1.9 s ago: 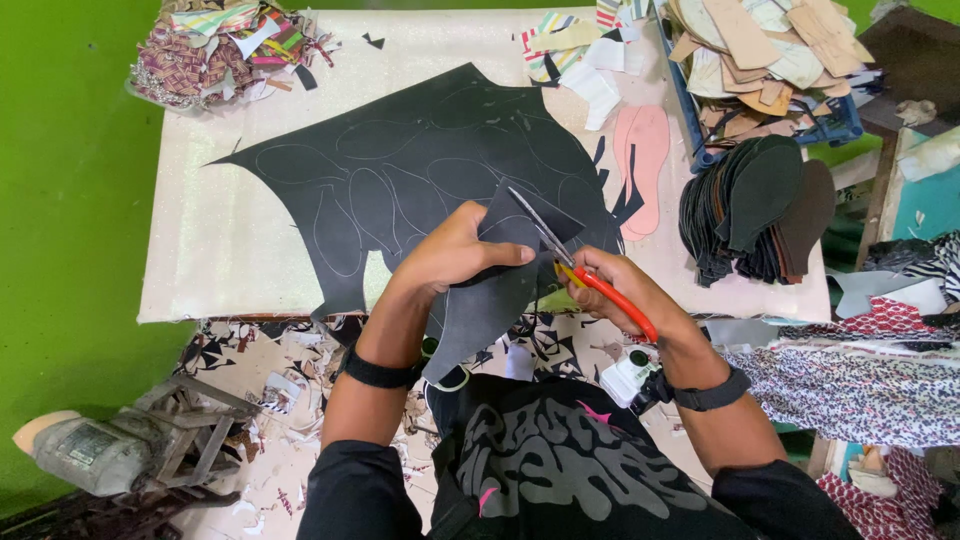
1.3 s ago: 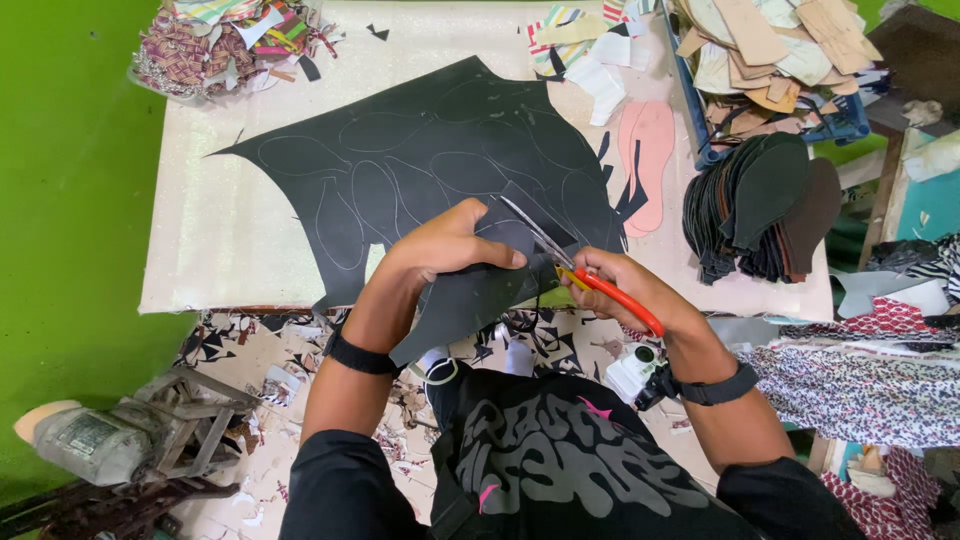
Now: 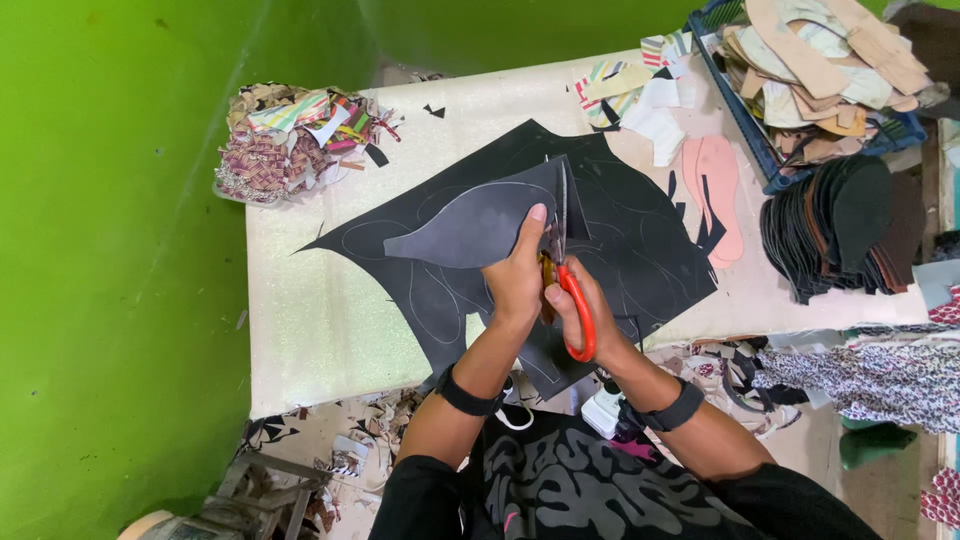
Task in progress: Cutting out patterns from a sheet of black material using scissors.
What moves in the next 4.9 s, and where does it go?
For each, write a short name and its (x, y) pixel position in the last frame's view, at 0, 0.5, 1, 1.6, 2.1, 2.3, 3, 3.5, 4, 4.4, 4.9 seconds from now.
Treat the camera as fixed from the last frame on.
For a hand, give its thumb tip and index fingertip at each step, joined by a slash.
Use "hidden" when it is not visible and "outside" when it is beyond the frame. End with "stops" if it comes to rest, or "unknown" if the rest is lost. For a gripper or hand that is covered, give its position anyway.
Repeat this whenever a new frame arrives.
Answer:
scissors with red and yellow handles: (561, 262) (543, 261) (546, 259) (547, 262) (547, 266) (550, 266) (547, 271) (547, 279) (545, 291) (543, 301) (570, 312)
black teardrop-shaped pattern piece: (473, 228) (458, 234) (454, 228) (447, 217) (449, 214) (448, 212) (447, 217) (446, 221) (445, 231) (447, 240) (479, 243)
left hand: (537, 211)/(532, 213) (522, 222)/(522, 232) (518, 220)/(515, 224) (511, 221)/(507, 221) (512, 227)/(505, 227) (510, 229)/(501, 220) (508, 241)/(501, 227) (505, 251)/(494, 235) (505, 264)/(495, 251) (506, 276)/(494, 259) (533, 287)/(525, 267)
right hand: (547, 289)/(545, 279) (540, 295)/(529, 274) (548, 289)/(535, 282) (551, 290)/(536, 284) (557, 295)/(539, 287) (558, 283)/(541, 289) (556, 293)/(539, 292) (555, 308)/(541, 302) (560, 325)/(543, 313) (561, 332)/(538, 318) (583, 345)/(562, 334)

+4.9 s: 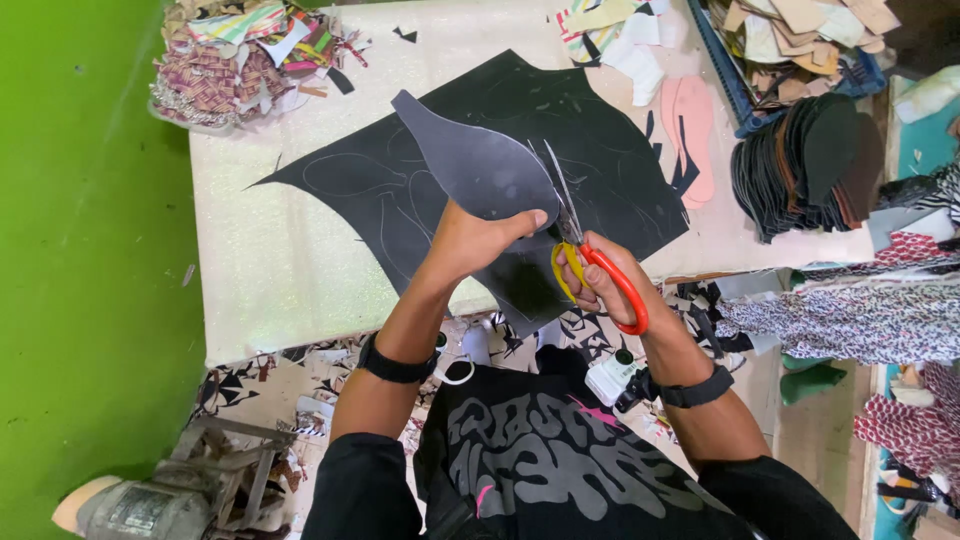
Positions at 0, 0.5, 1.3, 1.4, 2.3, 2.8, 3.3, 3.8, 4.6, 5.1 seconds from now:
scissors with red and yellow handles: (576, 240) (597, 258) (548, 238) (542, 237) (556, 224) (561, 225) (557, 225) (552, 225) stops
black teardrop-shaped pattern piece: (483, 168) (520, 177) (458, 181) (451, 183) (462, 155) (474, 153) (468, 156) (465, 157) stops
left hand: (540, 214)/(530, 193) (566, 230)/(561, 203) (513, 226)/(505, 200) (509, 227)/(500, 200) (515, 177)/(500, 159) (524, 178)/(514, 166) (522, 180)/(509, 170) (520, 182)/(505, 167) (516, 189)/(500, 176) (515, 194)/(501, 187)
right hand: (594, 270)/(563, 265) (608, 289)/(581, 279) (560, 266)/(538, 260) (555, 265)/(530, 255) (577, 256)/(540, 241) (584, 260)/(541, 243) (569, 261)/(540, 244) (562, 263)/(544, 248) (560, 257)/(551, 251) (560, 255)/(543, 250)

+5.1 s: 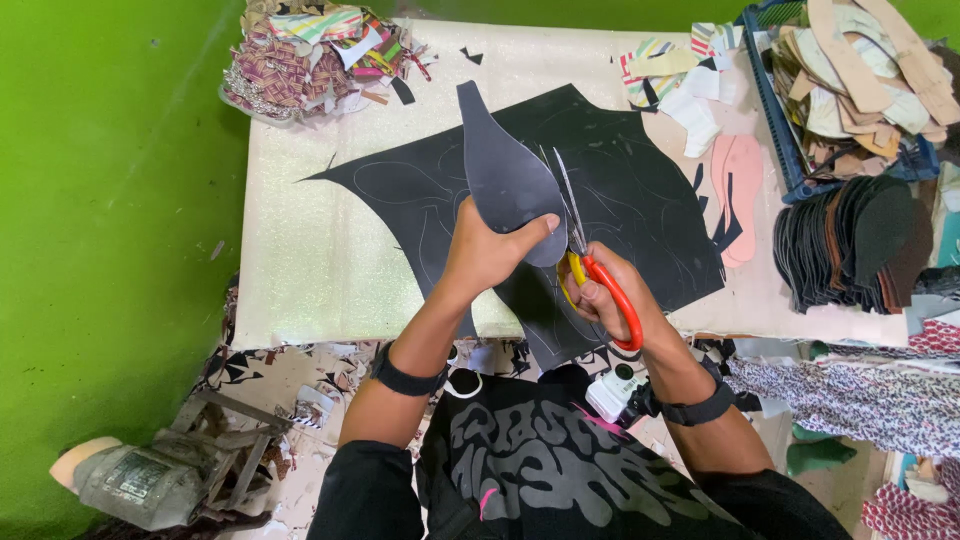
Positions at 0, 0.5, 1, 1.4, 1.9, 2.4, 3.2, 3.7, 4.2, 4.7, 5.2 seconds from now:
black teardrop-shaped pattern piece: (509, 183) (510, 187) (507, 191) (507, 196) (507, 201) (511, 207) (521, 218) (498, 206) (528, 218) (648, 292) (791, 277)
left hand: (553, 219)/(539, 210) (548, 227)/(539, 215) (546, 234)/(533, 218) (544, 238)/(533, 223) (543, 245)/(532, 226) (544, 253)/(535, 233) (549, 264)/(541, 244) (533, 238)/(523, 221) (553, 251)/(561, 233) (613, 322)/(617, 309) (769, 259)/(748, 263)
right hand: (588, 286)/(569, 277) (583, 285)/(565, 274) (584, 280)/(564, 277) (584, 283)/(564, 279) (583, 281)/(563, 280) (585, 293)/(566, 283) (575, 273)/(570, 268) (583, 270)/(606, 252) (588, 284)/(598, 256) (683, 282)/(691, 258) (817, 337)/(817, 333)

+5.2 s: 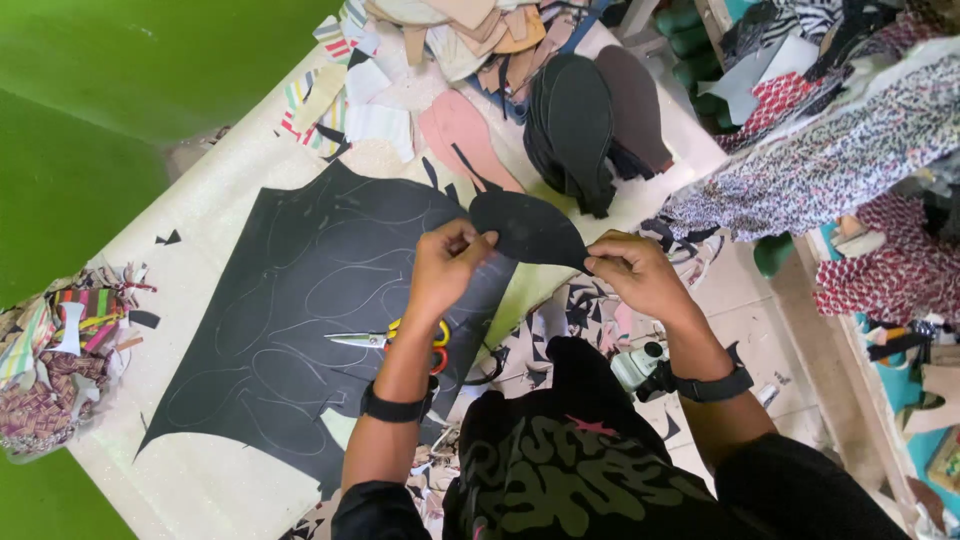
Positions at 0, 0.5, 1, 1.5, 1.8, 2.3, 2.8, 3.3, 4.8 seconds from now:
scissors with red and yellow handles: (390, 342) (390, 342) (390, 342) (390, 342) (390, 342) (379, 321) (379, 322) (379, 319) (462, 389)
black teardrop-shaped pattern piece: (528, 229) (561, 137) (590, 125) stops
large black sheet with traced outlines: (322, 307) (322, 307) (322, 307) (322, 307) (322, 307) (322, 307) (322, 307) (322, 307) (341, 314)
U-shaped black offcut: (342, 397) (342, 397) (342, 397) (342, 397) (342, 397) (342, 397) (349, 390) (147, 519) (171, 505)
thin curled black strip: hidden hidden hidden (466, 367) (466, 367) (466, 367) (466, 367) (466, 367) (471, 321)
left hand: (491, 236)/(481, 250) (533, 114)/(528, 120) (526, 128)/(522, 116) (329, 318)/(331, 306) (228, 491)/(231, 477) (297, 474)/(298, 464) (356, 433)/(351, 424) (194, 493)/(171, 501) (425, 405)/(435, 408)
right hand: (589, 263)/(589, 257) (593, 189)/(608, 154) (599, 187)/(603, 162) (538, 220)/(533, 206) (405, 289)/(401, 272) (418, 336)/(405, 303) (417, 338)/(405, 303) (415, 336)/(407, 302) (491, 408)/(481, 396)

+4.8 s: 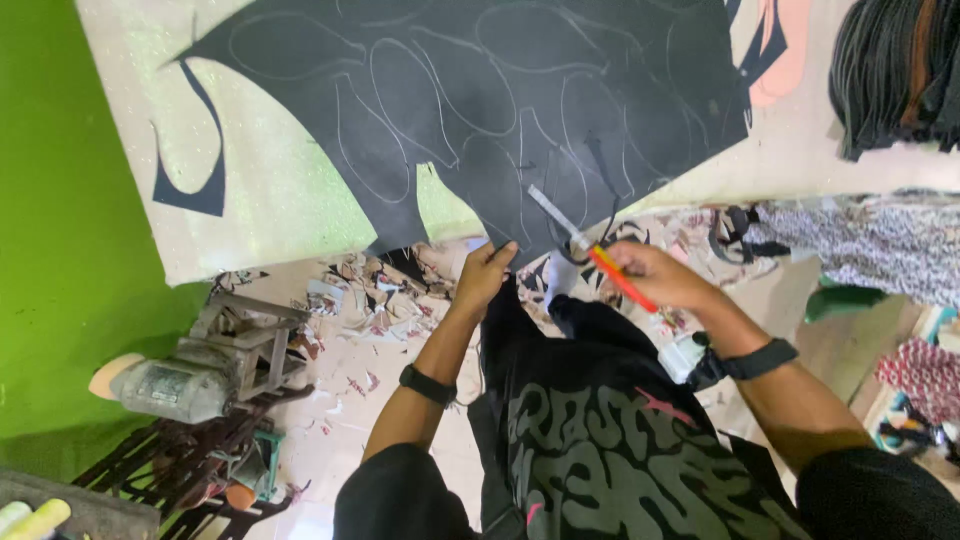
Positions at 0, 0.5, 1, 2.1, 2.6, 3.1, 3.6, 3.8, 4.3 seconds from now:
scissors with red and yellow handles: (590, 249) (648, 187) (639, 174) (590, 283) (586, 267) (564, 263) (560, 269) (564, 273) (565, 277)
large black sheet with traced outlines: (487, 90) (507, 76) (505, 68) (488, 75) (483, 79) (475, 80) stops
thin curled black strip: (603, 187) (633, 176) (660, 165) stops
left hand: (517, 245)/(518, 254) (514, 229)/(515, 231) (511, 229)/(517, 229) (521, 209)/(512, 188) (524, 205)/(517, 189) (525, 221)/(515, 205) (524, 224)/(512, 202) (527, 223)/(513, 200) (509, 197)/(512, 201)
right hand: (608, 284)/(599, 267) (658, 212)/(653, 203) (634, 203)/(635, 206) (622, 296)/(583, 296) (615, 273)/(576, 282) (587, 269)/(556, 280) (560, 304)/(552, 302) (561, 300)/(565, 312) (560, 302)/(568, 314)

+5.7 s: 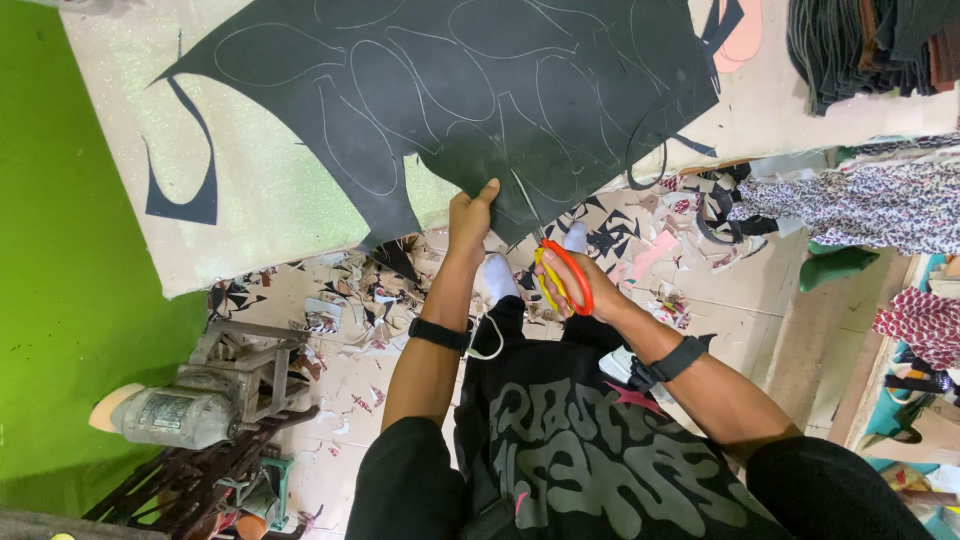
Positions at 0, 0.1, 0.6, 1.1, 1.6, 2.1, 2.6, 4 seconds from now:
scissors with red and yellow handles: (543, 243) (541, 235) (535, 220) (533, 222) (525, 220) stops
right hand: (548, 249)/(537, 274) (550, 240)/(536, 266) (540, 220)/(518, 250) (536, 222)/(516, 252) (519, 233)/(511, 248) (514, 235)/(506, 250) (517, 238)/(515, 249) (522, 222)/(507, 245)

